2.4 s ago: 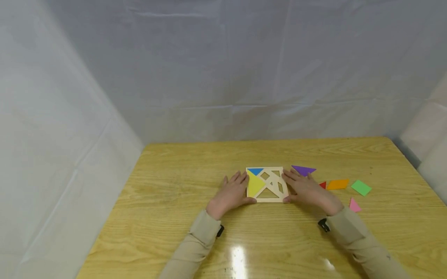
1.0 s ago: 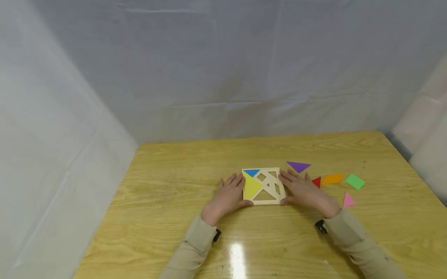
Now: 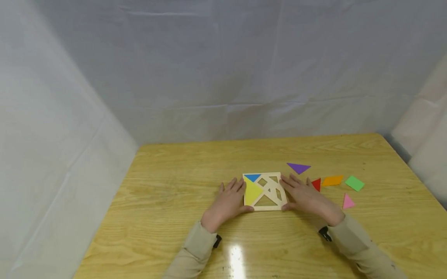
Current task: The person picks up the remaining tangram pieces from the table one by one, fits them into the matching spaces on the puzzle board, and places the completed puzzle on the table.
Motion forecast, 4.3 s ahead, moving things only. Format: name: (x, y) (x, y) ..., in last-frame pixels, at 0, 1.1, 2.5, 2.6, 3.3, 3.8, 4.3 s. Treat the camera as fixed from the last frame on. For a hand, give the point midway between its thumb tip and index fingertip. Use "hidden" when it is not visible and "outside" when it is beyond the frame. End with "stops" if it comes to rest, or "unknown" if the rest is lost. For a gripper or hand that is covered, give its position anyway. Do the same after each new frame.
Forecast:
large red triangle piece: (316, 184) (316, 184) (316, 184) (316, 184) (306, 191) (307, 192) (307, 181)
right hand: (272, 192) (273, 196) (276, 193) (281, 190) (298, 190) (298, 189) (298, 171)

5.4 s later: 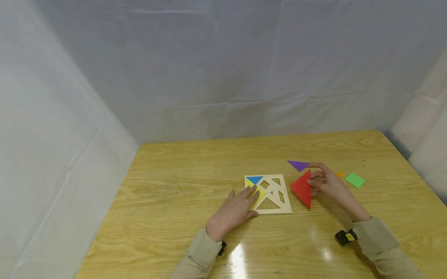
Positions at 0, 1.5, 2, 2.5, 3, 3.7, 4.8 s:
large red triangle piece: (303, 188) (292, 187) (284, 190) (271, 195) (267, 202) stops
right hand: (298, 173) (289, 179) (281, 181) (270, 187) (268, 196) (268, 200) unknown

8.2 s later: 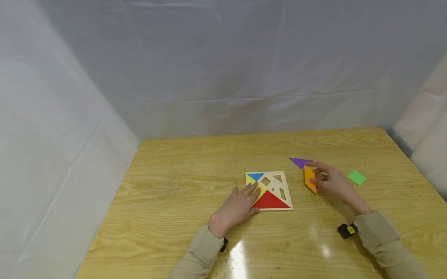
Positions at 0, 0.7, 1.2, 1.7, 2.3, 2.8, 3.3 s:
orange parallelogram piece: (309, 179) (293, 181) (285, 187) (283, 191) stops
right hand: (299, 171) (284, 173) (275, 178) (272, 183) (271, 185) (275, 179) unknown

